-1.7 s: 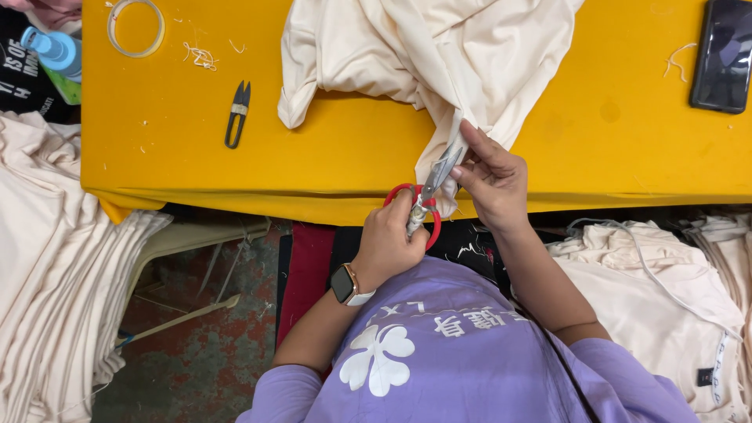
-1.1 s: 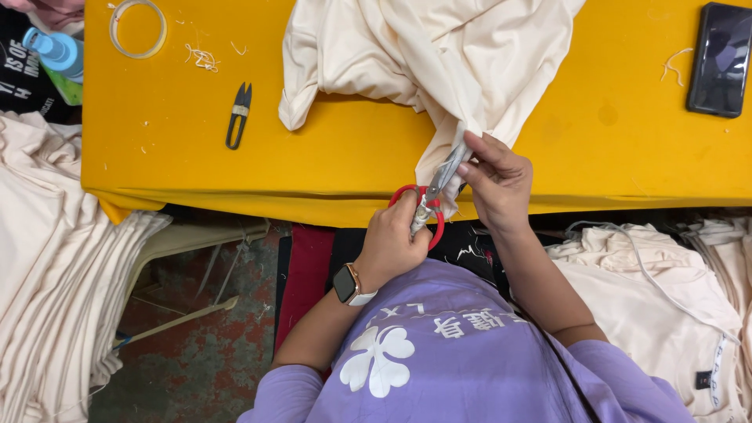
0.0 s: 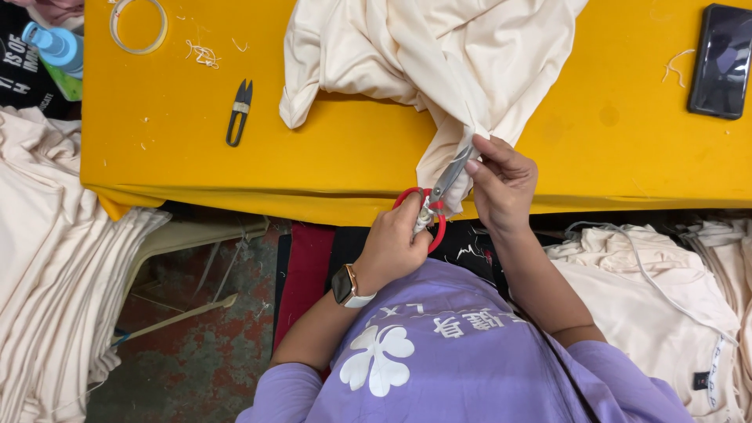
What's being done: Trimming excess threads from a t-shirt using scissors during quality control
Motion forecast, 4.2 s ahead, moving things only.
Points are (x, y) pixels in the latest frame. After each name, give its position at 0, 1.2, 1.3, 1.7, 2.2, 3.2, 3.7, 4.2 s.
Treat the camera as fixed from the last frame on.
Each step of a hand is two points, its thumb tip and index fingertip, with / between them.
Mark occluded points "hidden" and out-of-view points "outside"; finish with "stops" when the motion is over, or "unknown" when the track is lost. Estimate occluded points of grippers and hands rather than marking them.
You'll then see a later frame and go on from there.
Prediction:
red-handled scissors: (436, 195) (436, 192) (437, 192) (436, 190) (438, 192) (417, 177) (394, 181) (362, 203)
left hand: (420, 232)/(423, 214) (422, 230)/(425, 215) (425, 230)/(425, 211) (422, 230)/(426, 212) (424, 231)/(427, 205) (425, 208)/(422, 187) (424, 204)/(411, 188) (387, 223)/(378, 210)
right hand: (467, 169)/(483, 138) (467, 167)/(484, 136) (465, 169)/(486, 133) (466, 169)/(484, 135) (464, 174)/(486, 137) (453, 179)/(478, 130) (447, 165)/(449, 118) (425, 151)/(423, 108)

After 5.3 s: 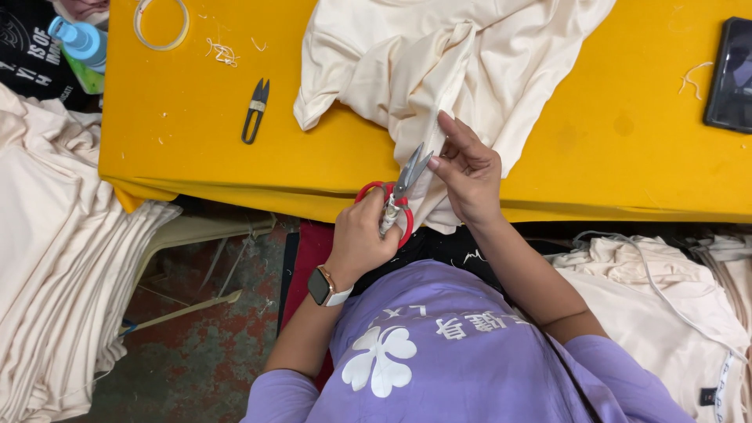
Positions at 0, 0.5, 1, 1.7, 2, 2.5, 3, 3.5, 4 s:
red-handled scissors: (397, 194) (411, 189) (414, 187) (420, 182) (416, 187) (422, 185) (423, 189) stops
left hand: (393, 224)/(386, 208) (403, 223)/(400, 203) (410, 223)/(405, 198) (420, 218)/(414, 199) (412, 220)/(409, 206) (420, 221)/(413, 203) stops
right hand: (430, 161)/(447, 117) (434, 164)/(454, 123) (438, 166)/(456, 124) (441, 162)/(461, 122) (442, 156)/(452, 123) (442, 163)/(458, 119) (447, 164)/(465, 121) (447, 162)/(465, 122) (452, 161)/(467, 125)

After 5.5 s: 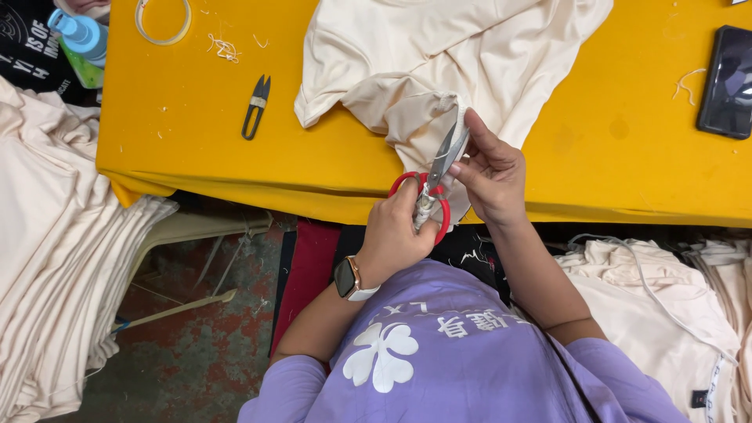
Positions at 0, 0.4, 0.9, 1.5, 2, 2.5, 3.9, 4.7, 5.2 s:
red-handled scissors: (431, 184) (431, 185) (430, 185) (432, 179) (434, 174) (402, 157) (342, 158) (381, 187) (377, 170)
cream t-shirt: (452, 68) (452, 67) (451, 67) (451, 66) (452, 66) (449, 68) (447, 34) (442, 55) (439, 58)
left hand: (428, 222)/(422, 199) (429, 223)/(423, 202) (427, 218)/(425, 195) (429, 214)/(430, 190) (429, 214)/(430, 186) (416, 190)/(414, 160) (361, 161)/(361, 139) (414, 193)/(404, 177) (421, 182)/(401, 177)
right hand: (447, 169)/(470, 117) (449, 164)/(471, 119) (454, 162)/(474, 123) (448, 170)/(475, 119) (445, 175)/(470, 126) (443, 168)/(464, 122) (426, 142)/(425, 125) (458, 163)/(477, 121) (448, 168)/(453, 121)

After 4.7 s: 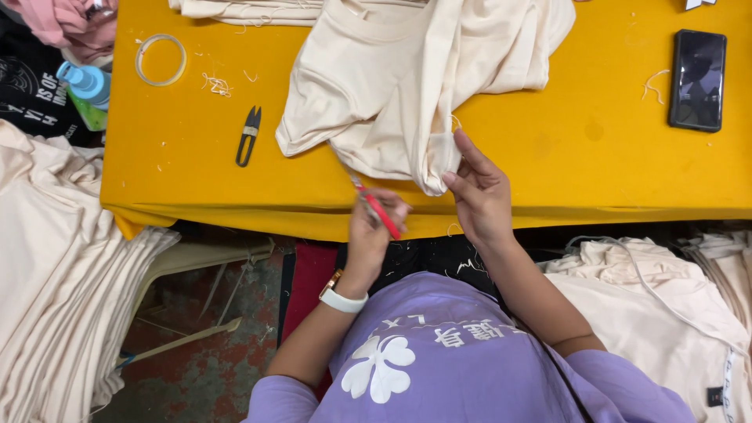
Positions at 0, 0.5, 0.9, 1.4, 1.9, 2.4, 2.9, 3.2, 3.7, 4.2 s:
red-handled scissors: (371, 204) (366, 189) (364, 203) (357, 203) (340, 219) (409, 213) (427, 203) (426, 208) (429, 204) (435, 199)
left hand: (402, 209)/(393, 194) (409, 198)/(390, 194) (405, 213)/(390, 206) (396, 207)/(384, 201) (378, 230)/(367, 221) (402, 242)/(397, 220) (419, 238)/(416, 212) (419, 239)/(417, 215) (422, 236)/(423, 217) (427, 231)/(430, 209)
right hand: (442, 178)/(456, 137) (434, 182)/(435, 138) (432, 185)/(446, 133) (447, 169)/(459, 118) (439, 159)/(451, 115) (442, 178)/(464, 135) (452, 181)/(477, 138) stops

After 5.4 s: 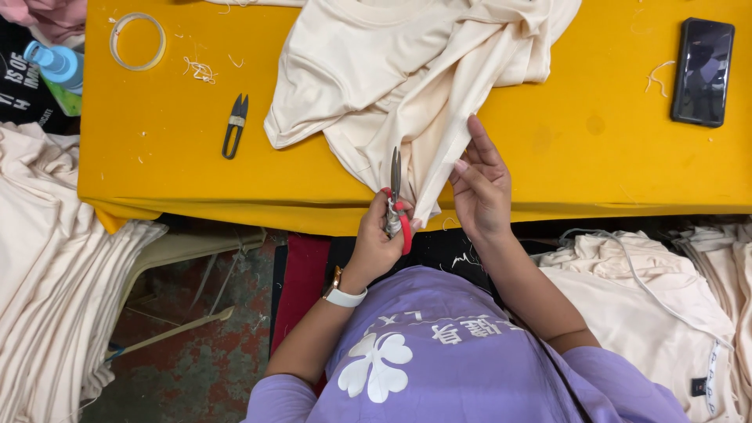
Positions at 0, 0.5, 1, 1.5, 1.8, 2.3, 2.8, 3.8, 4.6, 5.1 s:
red-handled scissors: (395, 203) (388, 221) (392, 233) (403, 243) (403, 242) (425, 195) (424, 196) (454, 196) (453, 194) (460, 188)
left hand: (420, 222)/(407, 206) (407, 239)/(399, 223) (398, 260)/(397, 240) (395, 274)/(399, 249) (393, 270)/(397, 246) (427, 225)/(421, 202) (423, 224)/(421, 205) (440, 228)/(439, 210) (442, 227)/(444, 206) (449, 222)/(450, 200)
right hand: (456, 165)/(471, 124) (467, 144)/(479, 106) (471, 141)/(492, 98) (461, 149)/(476, 121) (445, 162)/(452, 143) (473, 170)/(490, 131) (484, 165)/(506, 129) (485, 170)/(520, 130) (481, 174)/(515, 133) (481, 176)/(516, 136)

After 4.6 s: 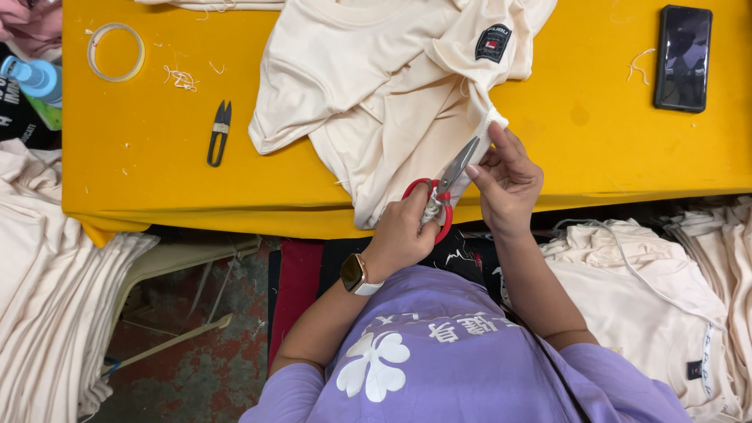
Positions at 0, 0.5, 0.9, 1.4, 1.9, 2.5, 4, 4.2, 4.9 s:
right hand: (468, 169)/(499, 127) (468, 171)/(500, 129) (479, 160)/(500, 130) (470, 167)/(500, 127) (474, 153)/(487, 119) (474, 165)/(502, 121) (478, 162)/(500, 127) (472, 167)/(501, 122) (480, 166)/(509, 122)

